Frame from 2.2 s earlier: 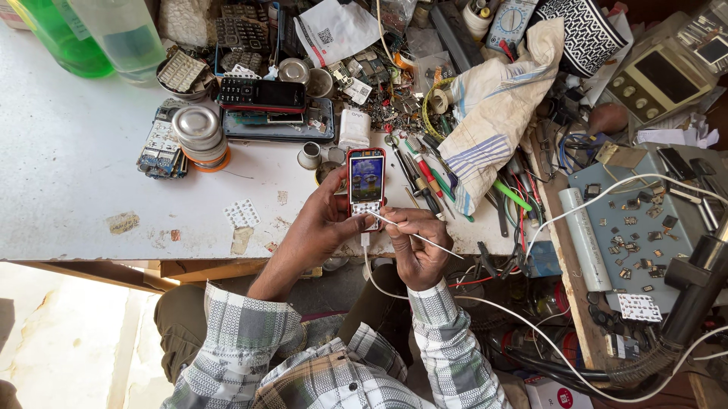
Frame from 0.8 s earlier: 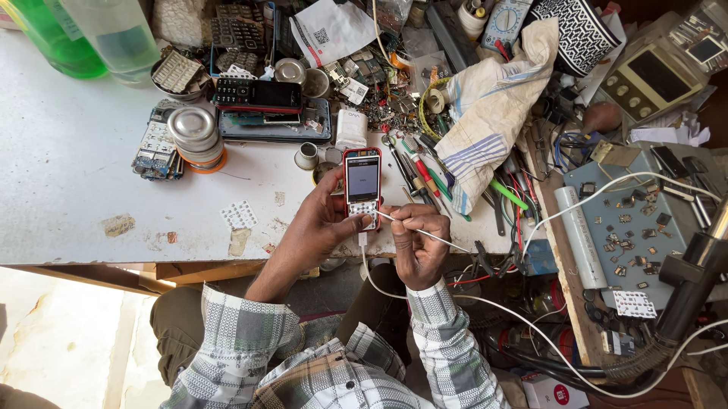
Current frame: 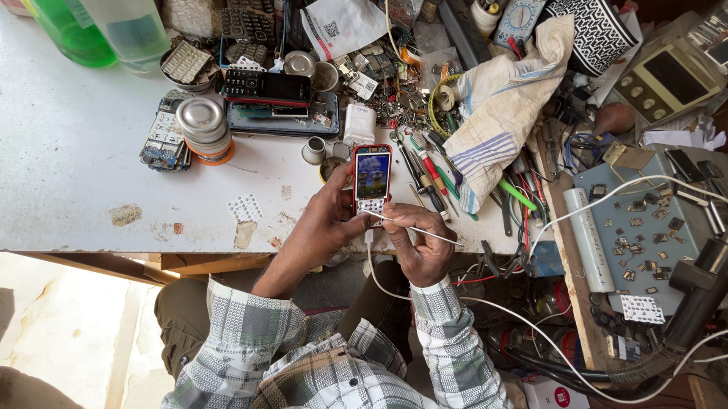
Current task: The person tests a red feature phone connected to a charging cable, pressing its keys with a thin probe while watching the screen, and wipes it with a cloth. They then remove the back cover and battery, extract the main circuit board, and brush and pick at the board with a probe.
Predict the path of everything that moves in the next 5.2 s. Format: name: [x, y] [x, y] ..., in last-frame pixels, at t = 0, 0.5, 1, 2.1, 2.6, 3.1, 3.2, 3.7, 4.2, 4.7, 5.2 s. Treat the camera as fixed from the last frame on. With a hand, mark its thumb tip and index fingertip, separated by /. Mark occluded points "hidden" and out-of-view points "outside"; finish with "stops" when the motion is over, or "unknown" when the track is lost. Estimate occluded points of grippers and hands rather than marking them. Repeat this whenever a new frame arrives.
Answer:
red feature phone body: [371, 185] [368, 186] [369, 186] [370, 188] [376, 195] [378, 201] [380, 206] [402, 285] [401, 280] [389, 240] [364, 194]
thin metal tweezers: [414, 228] [433, 229] [434, 231] [419, 238] [421, 249] [435, 254] [444, 255] [488, 283] [482, 310] [513, 301] [436, 234]
left hand: [375, 222]/[369, 163] [375, 217]/[368, 162] [376, 217]/[366, 166] [376, 222]/[374, 170] [378, 227]/[374, 167] [376, 231]/[374, 172] [380, 235]/[385, 189] [381, 284]/[408, 257] [377, 282]/[408, 254] [375, 268]/[392, 220] [371, 227]/[363, 173]
right hand: [387, 224]/[401, 220] [406, 220]/[420, 214] [408, 222]/[422, 217] [395, 228]/[409, 225] [397, 237]/[413, 236] [410, 239]/[426, 236] [423, 247]/[437, 240] [477, 287]/[491, 269] [453, 304]/[481, 295] [492, 284]/[514, 282] [416, 228]/[434, 223]

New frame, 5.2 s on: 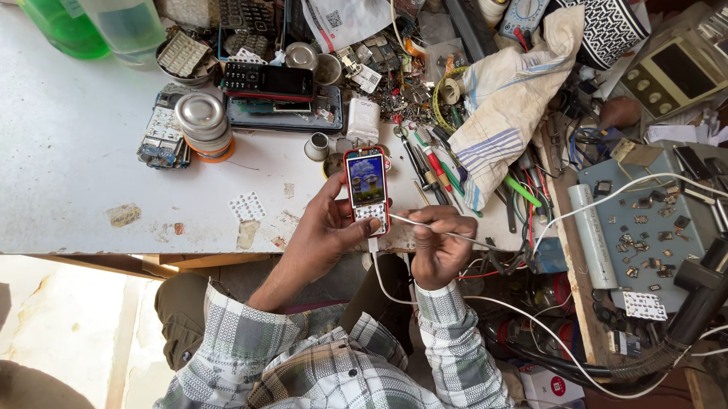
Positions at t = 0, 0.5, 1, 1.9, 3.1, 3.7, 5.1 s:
red feature phone body: [367, 191] [368, 191] [366, 191] [366, 190] [364, 189] [355, 183] [360, 186]
thin metal tweezers: [441, 232] [429, 234] [424, 234] [424, 234] [464, 213] [420, 200] [420, 200]
left hand: [376, 224]/[367, 169] [376, 223]/[368, 171] [378, 223]/[367, 173] [376, 223]/[368, 173] [372, 220]/[363, 170] [368, 213]/[352, 164] [375, 215]/[359, 173]
right hand: [420, 226]/[439, 221] [400, 226]/[418, 224] [398, 227]/[415, 223] [397, 225]/[414, 222] [456, 209]/[456, 200] [407, 222]/[414, 215] [373, 245]/[387, 235]

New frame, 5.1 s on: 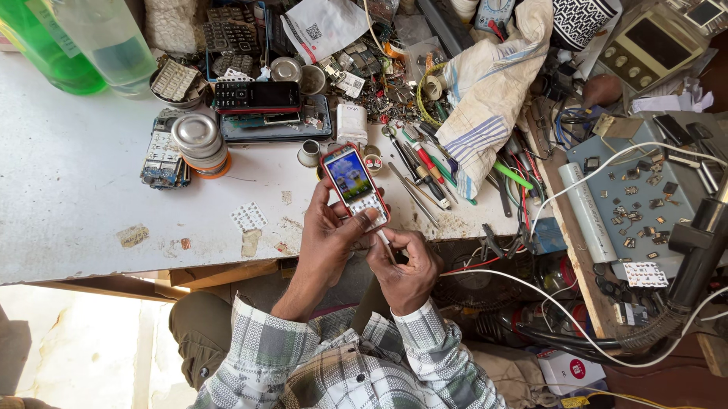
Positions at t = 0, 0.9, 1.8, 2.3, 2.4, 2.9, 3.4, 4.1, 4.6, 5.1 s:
red feature phone body: [355, 187] [345, 186] [381, 266] [358, 275] [360, 273] [323, 285] [259, 257] [245, 216] [246, 215] [279, 157]
white charging cable: [500, 274] [542, 304] [539, 336] stops
black phone battery: hidden hidden hidden [358, 289] [360, 287] [325, 239] [293, 194] [289, 188] stops
left hand: [371, 213]/[353, 175] [363, 217]/[333, 166] [388, 279]/[376, 223] [332, 236]/[394, 234] [331, 234]/[392, 231] [316, 247]/[357, 241] [203, 238]/[268, 196] [198, 229]/[223, 172] [201, 225]/[226, 175] [183, 240]/[225, 187]
right hand: [374, 243]/[386, 232] [370, 317]/[377, 305] [409, 308]/[415, 294] [407, 301]/[421, 271] [381, 324]/[401, 266] [330, 323]/[339, 271] [305, 206]/[305, 194] [274, 253]/[273, 223] [273, 248]/[260, 214] [293, 202]/[313, 150]

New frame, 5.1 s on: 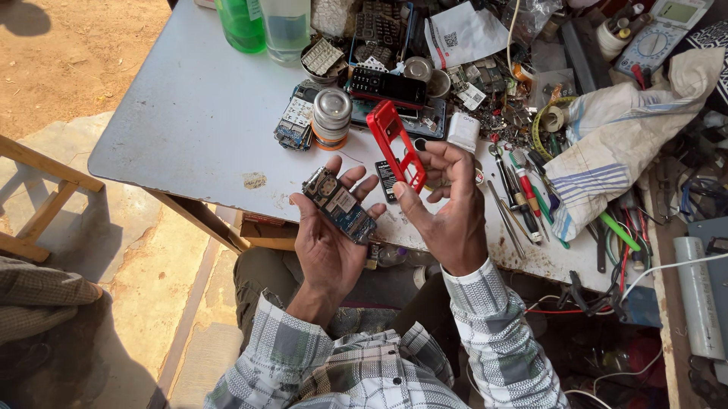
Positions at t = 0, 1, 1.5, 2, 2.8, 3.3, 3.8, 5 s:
red feature phone body: [396, 147] [326, 178] stops
thin metal tweezers: [506, 219] [502, 218] [547, 222] [528, 223] [522, 217] [525, 213] [520, 249] [517, 227]
phone main circuit board: [339, 206] [430, 222] [447, 210] [444, 205] stops
left hand: [291, 196]/[337, 160] [440, 202]/[452, 185] [456, 208]/[469, 174] [452, 203]/[461, 170] [453, 201]/[460, 173] [452, 202]/[460, 174] stops
right hand: [394, 191]/[427, 148] [500, 234]/[517, 217] [521, 221]/[540, 210] [494, 215]/[525, 207] [495, 204]/[518, 200] [498, 204]/[513, 198] [491, 226]/[521, 224] [487, 214]/[508, 212]

